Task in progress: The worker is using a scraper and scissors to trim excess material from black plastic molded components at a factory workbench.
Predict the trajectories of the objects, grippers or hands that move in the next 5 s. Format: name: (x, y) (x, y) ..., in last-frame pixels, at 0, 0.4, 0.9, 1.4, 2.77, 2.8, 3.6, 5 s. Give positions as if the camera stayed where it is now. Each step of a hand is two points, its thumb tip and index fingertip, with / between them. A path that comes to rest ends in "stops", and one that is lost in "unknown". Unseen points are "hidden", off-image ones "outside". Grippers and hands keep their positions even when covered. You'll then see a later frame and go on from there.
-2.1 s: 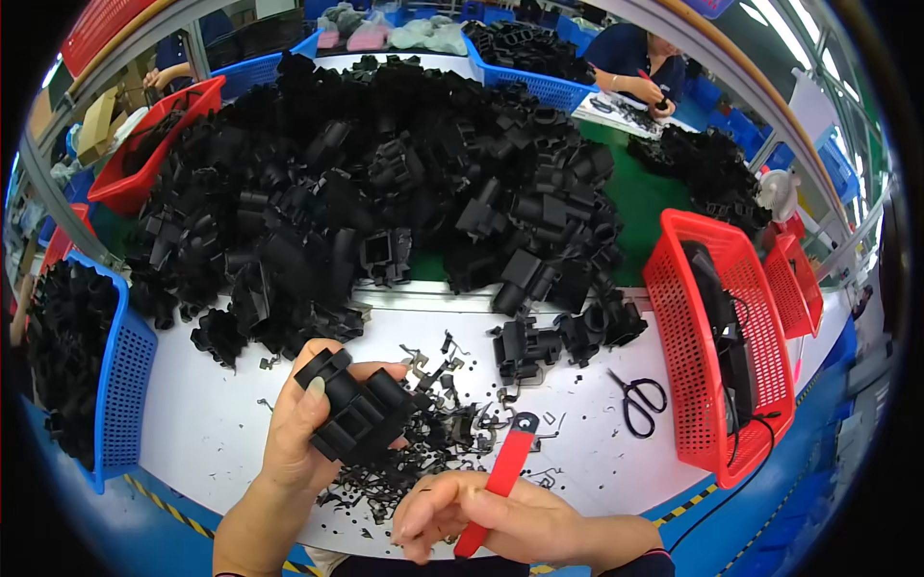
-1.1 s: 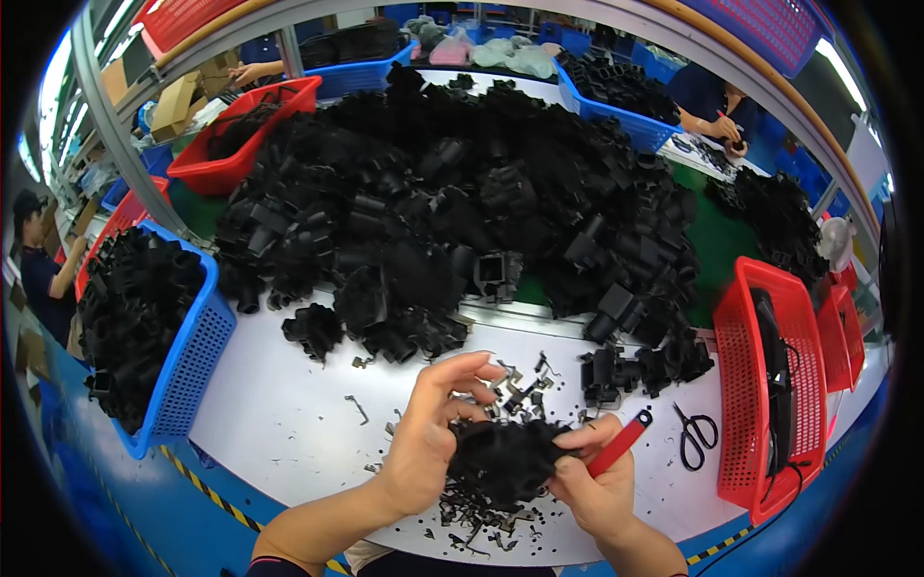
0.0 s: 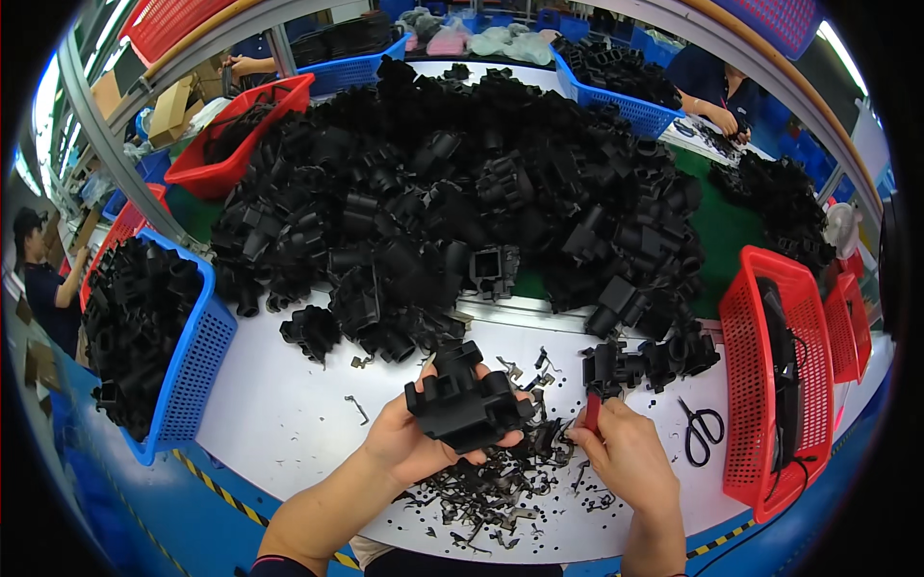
black plastic molded housing: (465, 402) (452, 394) (488, 424) (488, 425) (517, 464) (516, 464) (513, 418) (510, 414)
red-handled scraper: (591, 414) (642, 424) (654, 449) (651, 459) (639, 451) (638, 453) (623, 469) (623, 450)
left hand: (414, 365)/(484, 363) (422, 371)/(484, 366) (445, 384)/(498, 393) (445, 387)/(500, 393) (501, 447)/(527, 435) (501, 447)/(527, 435) (494, 401)/(513, 395) (492, 400)/(503, 394)
right hand: (579, 429)/(588, 428) (585, 430)/(585, 422) (583, 460)/(573, 433) (572, 466)/(565, 439) (567, 451)/(558, 428) (566, 451)/(558, 428) (544, 475)/(534, 455) (564, 460)/(538, 445)

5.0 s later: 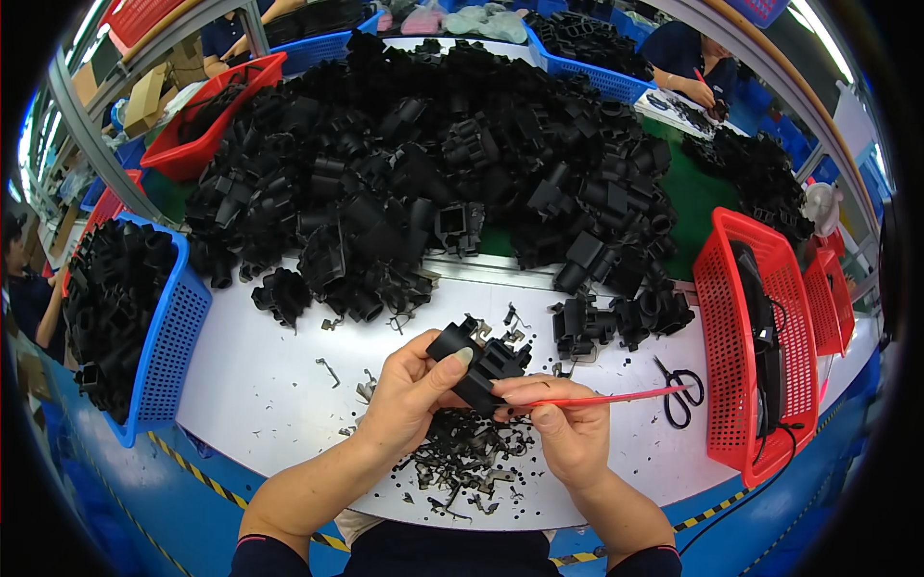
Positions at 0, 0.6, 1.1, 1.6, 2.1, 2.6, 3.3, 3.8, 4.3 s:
black plastic molded housing: (478, 366) (481, 366) (479, 369) (472, 387) (471, 399) (471, 383) (460, 381) (457, 382) (454, 404)
red-handled scraper: (596, 400) (584, 447) (589, 388) (588, 413) (593, 430) (592, 389) (571, 394) (598, 383) (594, 400)
left hand: (459, 351)/(471, 346) (462, 356)/(474, 352) (443, 354)/(466, 321) (449, 367)/(483, 348) (454, 374)/(490, 362) (445, 361)/(456, 331) (440, 369)/(461, 327) (433, 366)/(454, 326) (444, 442)/(463, 385)
right hand: (535, 411)/(507, 396) (513, 412)/(511, 392) (521, 411)/(497, 404) (509, 433)/(488, 417) (503, 455)/(485, 433) (529, 408)/(502, 404) (502, 421)/(486, 420) (521, 420)/(504, 414) (518, 417)/(507, 400)

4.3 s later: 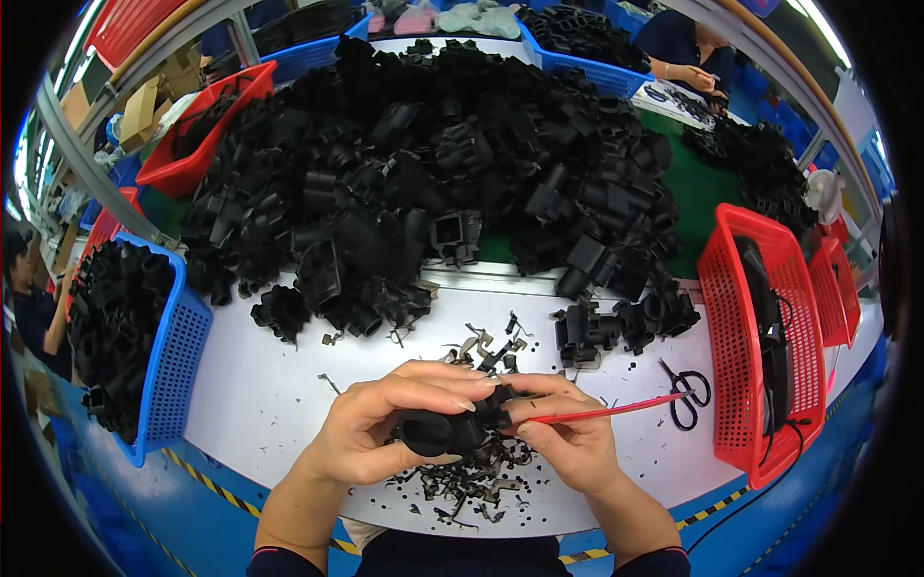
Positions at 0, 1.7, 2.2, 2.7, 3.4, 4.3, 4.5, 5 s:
black plastic molded housing: (453, 424) (472, 421) (453, 394) (210, 319) (104, 277) hidden hidden hidden
red-handled scraper: (596, 413) (595, 347) (602, 350) (608, 358) (595, 366) (552, 391) (584, 350) (601, 423)
left hand: (445, 461)/(461, 406) (456, 378)/(478, 375) (411, 357)/(440, 354) (220, 323)/(197, 285) (114, 269)/(102, 261) (453, 483)/(429, 374) (578, 495)/(585, 407) (543, 421)/(566, 411)
right hand: (520, 431)/(508, 414) (534, 412)/(529, 415) (533, 402)/(529, 401) (569, 363)/(544, 378) (551, 376)/(533, 392) (522, 425)/(501, 441) (564, 381)/(523, 361) (559, 445)/(523, 459)

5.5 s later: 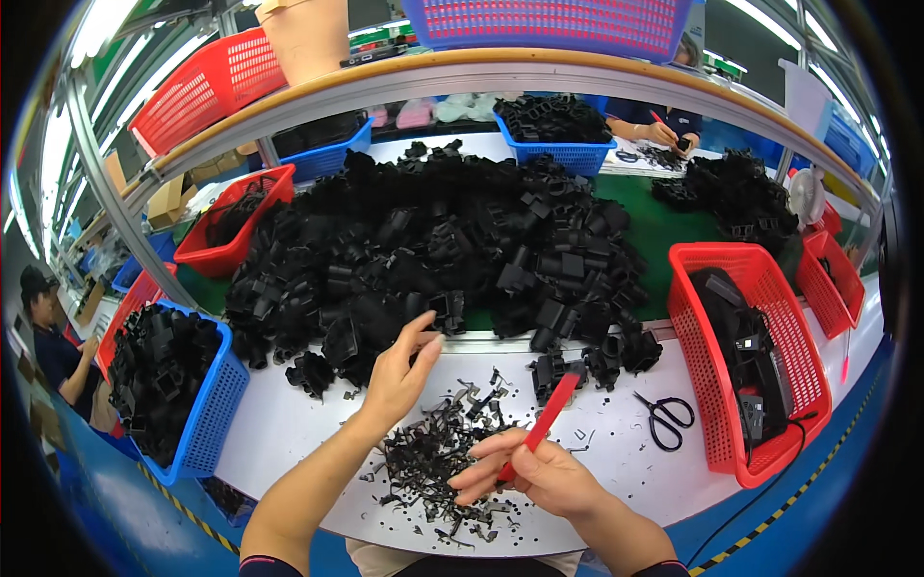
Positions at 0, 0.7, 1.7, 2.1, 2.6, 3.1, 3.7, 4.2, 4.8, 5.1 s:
red-handled scraper: (540, 427) (571, 385) (528, 402) (519, 400) (475, 425) (549, 368) (570, 354) (531, 421) (455, 453) (478, 423)
black plastic molded housing: (514, 316) (493, 359) (434, 411) (446, 417) (460, 433) (474, 447) (461, 462) (452, 449) (466, 440) (464, 447)
left hand: (449, 355)/(441, 323) (481, 374)/(479, 336) (427, 431)/(424, 386) (441, 446)/(420, 395) (461, 457)/(438, 409) (473, 474)/(463, 421) (469, 500)/(459, 442) (468, 476)/(453, 434) (451, 461)/(448, 448) (453, 461)/(456, 444)
right hand: (516, 453)/(469, 452) (534, 410)/(547, 376) (483, 444)/(485, 414) (490, 439)/(488, 422) (499, 441)/(502, 431) (517, 410)/(511, 413) (540, 393)/(531, 383) (497, 449)/(497, 429) (493, 457)/(487, 441) (486, 450)/(491, 438)

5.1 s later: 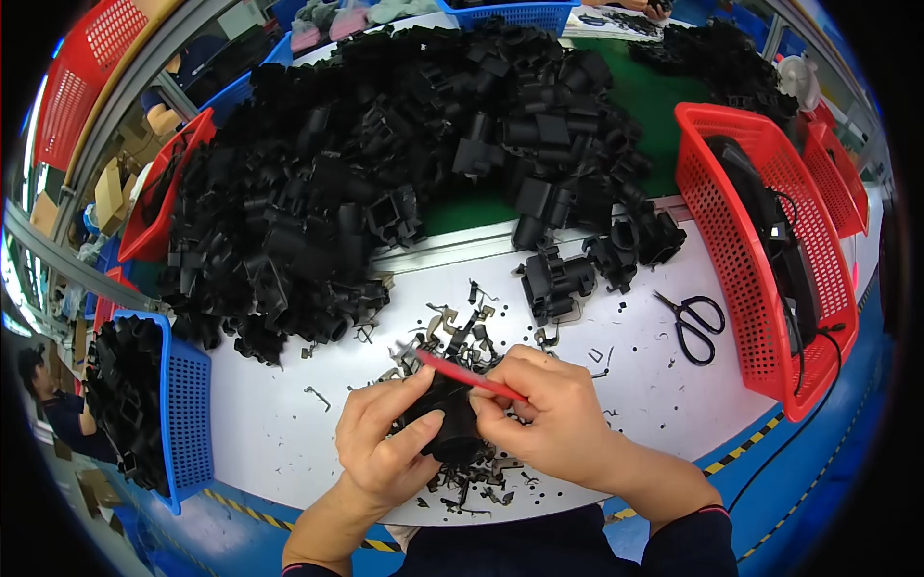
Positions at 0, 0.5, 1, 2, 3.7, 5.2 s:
red-handled scraper: (462, 375) (487, 358) (553, 283) (466, 408) (507, 369) (491, 392)
black plastic molded housing: (448, 415) (446, 410) (435, 408) (447, 407) (416, 447) (426, 447)
left hand: (441, 425)/(435, 415) (440, 433)/(444, 417) (449, 442)/(399, 390) (456, 420)/(437, 390) (397, 388)/(422, 415) (417, 412)/(414, 418)
right hand: (480, 410)/(483, 394) (482, 404)/(488, 397) (524, 337)/(526, 348) (471, 407)/(469, 380) (456, 423)/(449, 404) (453, 433)/(451, 419)

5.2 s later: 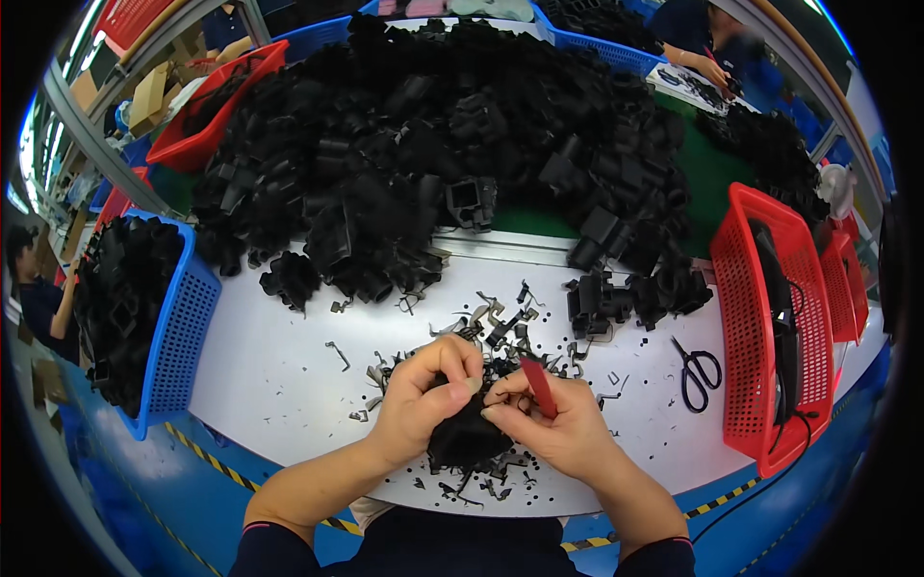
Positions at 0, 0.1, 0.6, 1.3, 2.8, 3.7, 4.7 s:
red-handled scraper: (537, 384) (518, 394) (565, 341) (515, 376) (535, 369) (542, 415) (542, 423)
black plastic molded housing: (468, 424) (470, 419) (460, 424) (464, 417) (419, 392) (410, 387) (474, 396)
left hand: (470, 388)/(460, 394) (475, 388)/(459, 391) (448, 387)/(450, 393) (492, 430)/(471, 412) (397, 337)/(414, 351) (378, 325)/(406, 354) (450, 361)/(460, 360)
right hand: (493, 415)/(492, 403) (493, 412)/(493, 396) (528, 397)/(513, 406) (498, 422)/(498, 410) (528, 379)/(529, 381) (489, 430)/(487, 385) (483, 429)/(485, 417)

